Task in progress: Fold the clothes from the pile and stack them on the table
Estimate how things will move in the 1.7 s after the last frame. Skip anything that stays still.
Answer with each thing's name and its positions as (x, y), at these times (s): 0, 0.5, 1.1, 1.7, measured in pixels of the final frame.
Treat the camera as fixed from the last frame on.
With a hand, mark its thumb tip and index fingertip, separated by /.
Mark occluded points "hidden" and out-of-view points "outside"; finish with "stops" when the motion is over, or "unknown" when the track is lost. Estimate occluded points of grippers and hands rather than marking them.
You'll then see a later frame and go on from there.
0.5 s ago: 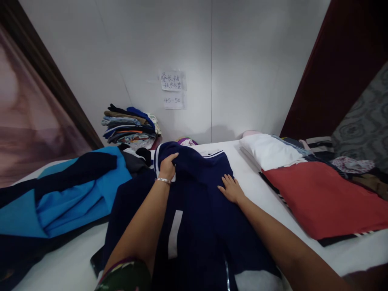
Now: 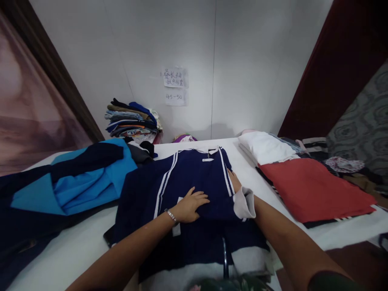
left hand: (198, 217)/(212, 205) (214, 215)/(222, 211) (218, 235)/(235, 225) outside/(240, 241)

